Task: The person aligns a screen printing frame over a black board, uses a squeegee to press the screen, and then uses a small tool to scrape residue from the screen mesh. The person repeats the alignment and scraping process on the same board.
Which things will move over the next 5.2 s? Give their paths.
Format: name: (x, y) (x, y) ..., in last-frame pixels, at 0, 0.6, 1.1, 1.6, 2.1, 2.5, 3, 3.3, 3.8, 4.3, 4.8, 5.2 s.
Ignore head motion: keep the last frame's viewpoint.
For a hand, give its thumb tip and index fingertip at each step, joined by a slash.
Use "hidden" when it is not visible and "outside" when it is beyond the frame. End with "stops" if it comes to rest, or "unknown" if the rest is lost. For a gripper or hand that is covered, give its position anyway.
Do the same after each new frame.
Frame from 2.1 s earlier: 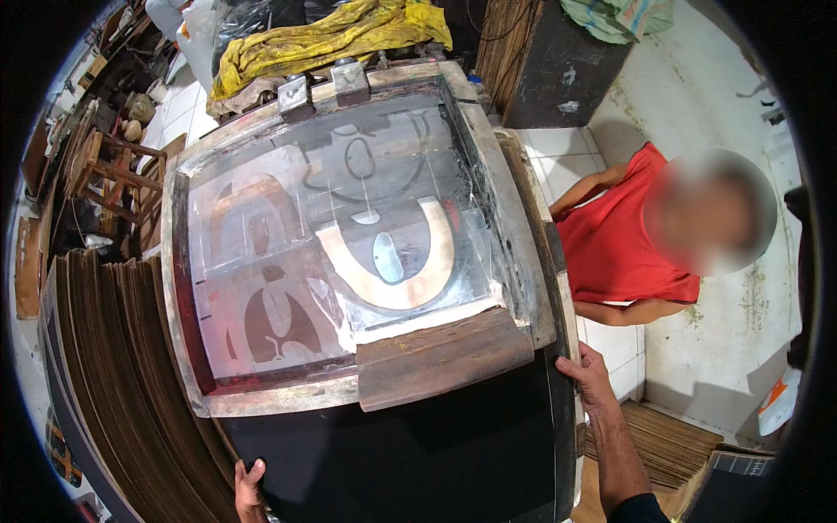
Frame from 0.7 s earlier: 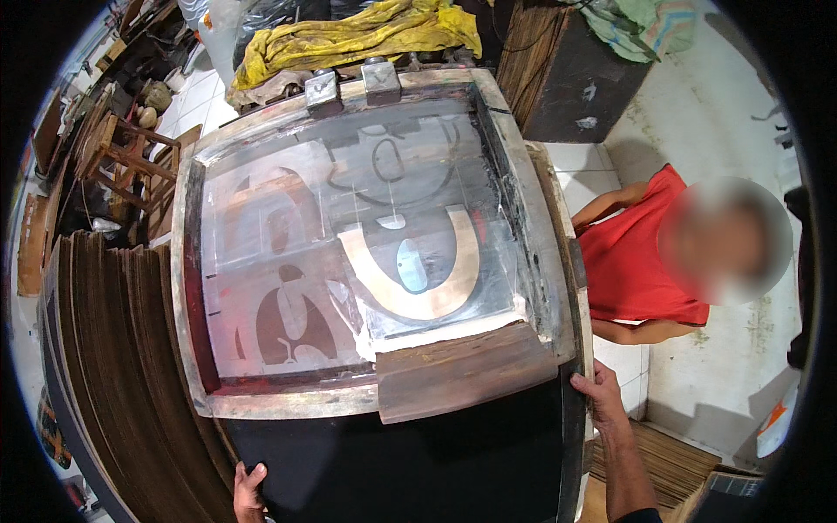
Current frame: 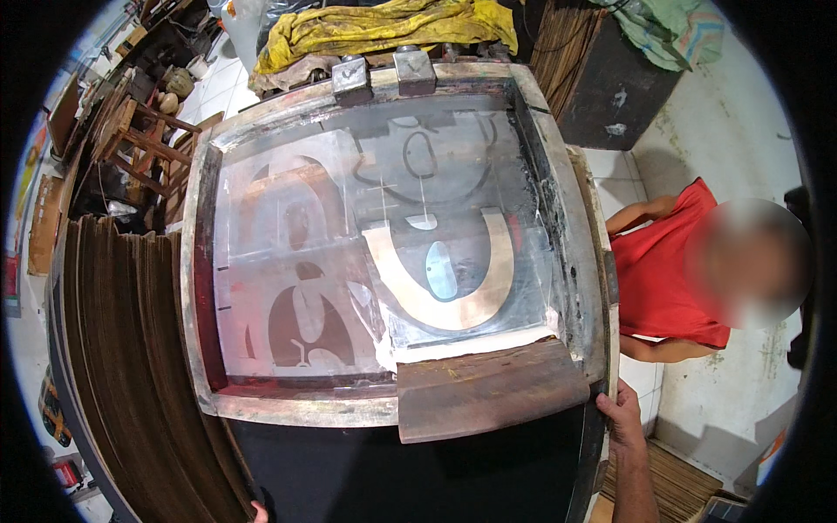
wooden screen printing frame: (387, 241) (387, 241) (387, 241) (387, 241) (387, 241) (387, 241) (387, 241) (387, 241) (387, 241) (381, 235) (382, 240) (314, 43)
brown wooden squeegee: (493, 391) (493, 391) (493, 391) (493, 391) (493, 391) (493, 391) (493, 391) (493, 391) (493, 391) (493, 391) (498, 408) hidden
black board with cartoon print: (418, 460) (417, 468) (416, 470) (412, 473) (415, 464) (411, 457) (409, 455) (409, 456) (419, 456) (434, 458) (434, 458) (426, 413)
left hand: (244, 489)/(267, 483) (269, 490)/(261, 474) (268, 491)/(259, 473) (264, 491)/(257, 473) (253, 474)/(259, 460) (268, 457)/(260, 437) (268, 458)/(260, 438) (268, 458)/(259, 441) (262, 456)/(257, 434) (189, 389)/(206, 377) (156, 395)/(173, 377) (309, 509)/(265, 499)
right hand: (596, 397)/(595, 378) (598, 399)/(597, 381) (598, 399)/(597, 380) (597, 402)/(596, 381) (599, 397)/(597, 379) (599, 394)/(597, 376) (599, 398)/(598, 376) (600, 398)/(599, 376) (596, 398)/(597, 379) (558, 406)/(606, 364) (469, 437)/(527, 388) unknown

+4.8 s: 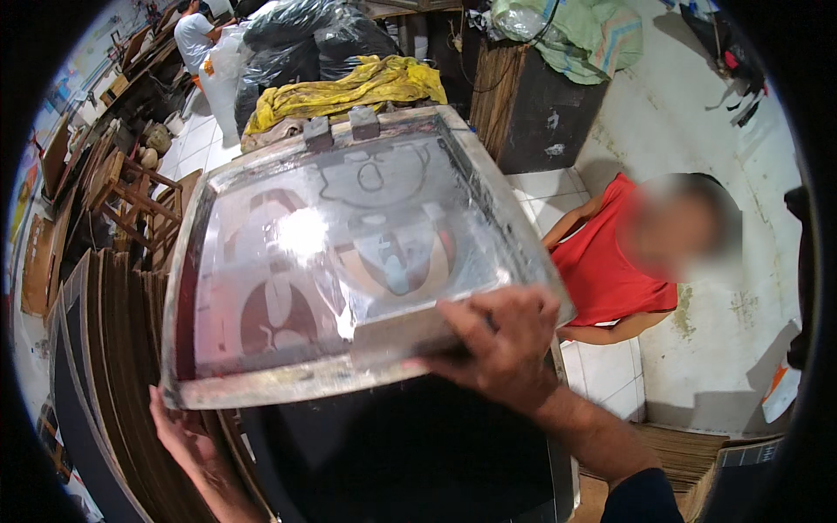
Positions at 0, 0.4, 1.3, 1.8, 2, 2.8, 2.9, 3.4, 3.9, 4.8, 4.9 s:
wooden screen printing frame: (343, 248) (288, 105) (282, 58) (280, 60) (272, 58) (342, 252) (340, 249) (342, 256) stops
brown wooden squeegee: (432, 332) outside hidden hidden hidden (429, 342) (427, 342) (436, 344) stops
black board with cartoon print: (399, 412) (391, 389) (396, 390) (393, 384) (393, 384) (382, 410) (382, 410) (391, 439) (398, 443) stops
left hand: (151, 389)/(168, 377) (298, 515)/(254, 508) outside outside outside (257, 387)/(292, 406) (255, 391)/(286, 411) (245, 461)/(244, 451) stops
right hand: (415, 363)/(445, 304) outside outside unknown

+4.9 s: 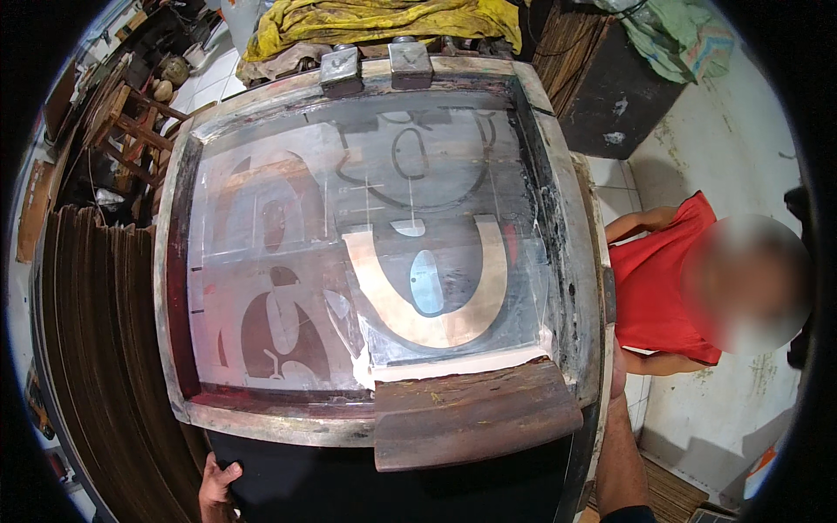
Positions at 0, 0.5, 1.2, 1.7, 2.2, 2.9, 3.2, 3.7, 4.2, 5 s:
left hand: (239, 465)/(234, 441) (229, 461)/(223, 442) (216, 464)/(220, 446) (239, 486)/(230, 464) (242, 488)/(232, 464) (248, 490)/(239, 463) (249, 488)/(240, 463) (249, 484)/(240, 461) (247, 484)/(239, 459) (169, 411)/(183, 397)
right hand: (607, 331)/(584, 322) (594, 380)/(592, 349) (586, 383)/(590, 354) (591, 382)/(595, 351) (592, 381)/(596, 351) (599, 381)/(600, 351) (598, 379)/(599, 349) (597, 378)/(599, 347) stops

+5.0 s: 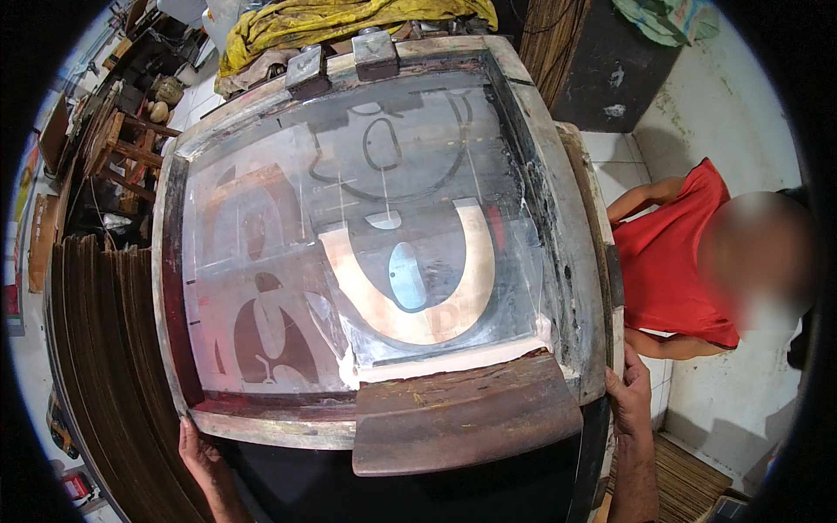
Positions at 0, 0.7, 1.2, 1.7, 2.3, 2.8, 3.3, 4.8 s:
wooden screen printing frame: (349, 238) (351, 239) (346, 233) (246, 162) outside outside outside (351, 242)
black board with cartoon print: (405, 490) (405, 488) (386, 483) (404, 445) (404, 490) stops
left hand: (182, 424)/(196, 409) (188, 421)/(199, 411) (186, 410)/(193, 395) (304, 493)/(270, 478) outside outside outside (325, 436)/(277, 405)
right hand: (602, 368)/(605, 336) (606, 363)/(613, 329) (441, 441)/(453, 412) unknown

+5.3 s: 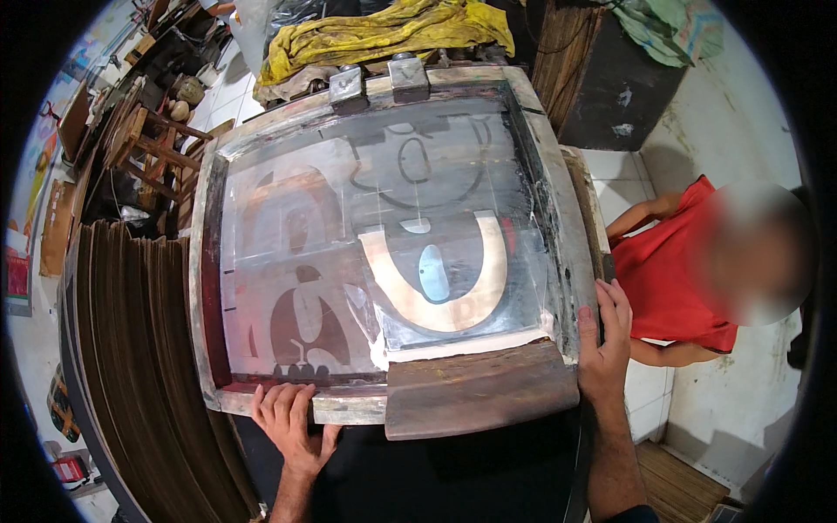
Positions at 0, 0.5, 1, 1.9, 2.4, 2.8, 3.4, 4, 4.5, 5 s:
black board with cartoon print: (418, 458) (418, 458) (415, 464) (413, 465) (414, 467) (414, 468) (414, 456) (421, 467) (440, 462) (437, 460)
left hand: (345, 416)/(307, 387) (348, 413)/(312, 380) (268, 469)/(253, 451) (271, 484)/(261, 459) (274, 486)/(262, 460) (275, 488)/(263, 458) (256, 449)/(212, 433) (249, 442)/(240, 424) (329, 414)/(295, 385) (331, 415)/(301, 387)
right hand: (585, 311)/(596, 285) (598, 305)/(606, 278) (600, 407)/(595, 382) (594, 406)/(594, 387) (596, 404)/(596, 386) (598, 404)/(596, 388) (600, 397)/(598, 383) (591, 401)/(590, 386) stops

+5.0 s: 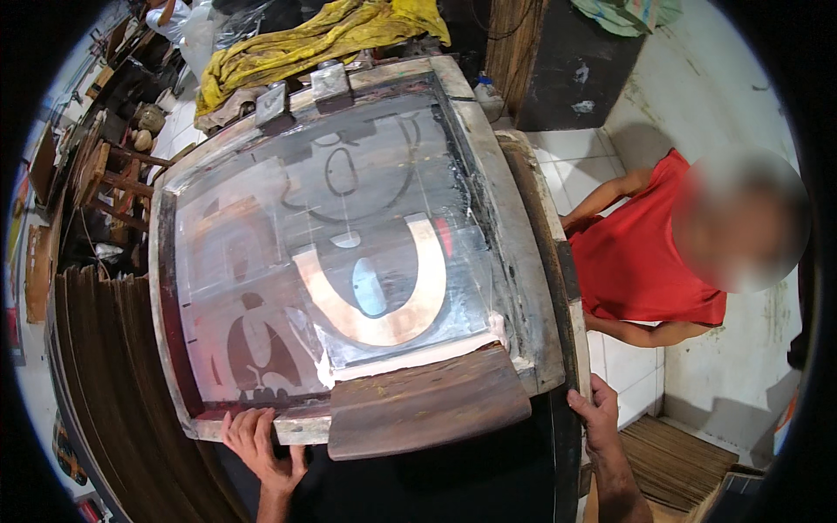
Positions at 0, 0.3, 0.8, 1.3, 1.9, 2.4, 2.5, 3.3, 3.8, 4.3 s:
wooden screen printing frame: (327, 252) (325, 258) (328, 252) (332, 249) (323, 237) stops
black board with cartoon print: (405, 473) (375, 463) stops
left hand: (301, 436)/(268, 411) (308, 434)/(275, 407) (314, 427)/(281, 400) (317, 425)/(282, 399) (315, 419)/(279, 394) stops
right hand: (568, 392)/(568, 377) (581, 362)/(600, 321) (533, 284)/(554, 243) (534, 281)/(552, 243) (521, 274)/(544, 239) (525, 274)/(548, 238) (527, 271)/(545, 238) stops

